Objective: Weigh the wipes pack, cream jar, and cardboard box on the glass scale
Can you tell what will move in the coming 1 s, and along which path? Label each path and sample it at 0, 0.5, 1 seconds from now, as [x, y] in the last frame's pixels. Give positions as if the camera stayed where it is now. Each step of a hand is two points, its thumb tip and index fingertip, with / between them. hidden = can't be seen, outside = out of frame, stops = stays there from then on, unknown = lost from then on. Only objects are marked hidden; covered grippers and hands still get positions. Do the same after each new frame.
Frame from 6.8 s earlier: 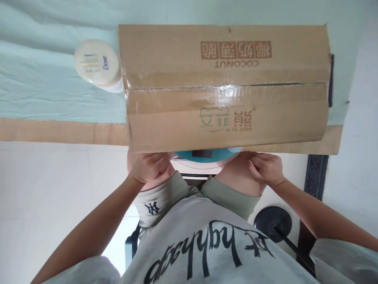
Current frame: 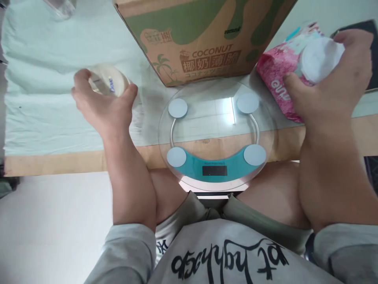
Dove cream jar: [110, 85] [118, 91] hidden
pink wipes pack with white lid: [301, 69] [269, 92] [219, 129]
left hand: [126, 103]/[90, 72] [109, 79]/[63, 65] [76, 98]/[102, 58]

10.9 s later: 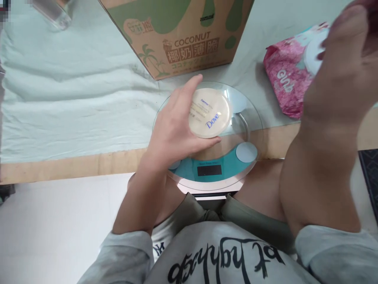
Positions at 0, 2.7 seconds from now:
pink wipes pack with white lid: [298, 73] [205, 124]
left hand: [217, 148]/[207, 78] [116, 82]/[113, 100]
right hand: [354, 9]/[330, 27] [207, 144]/[207, 111]

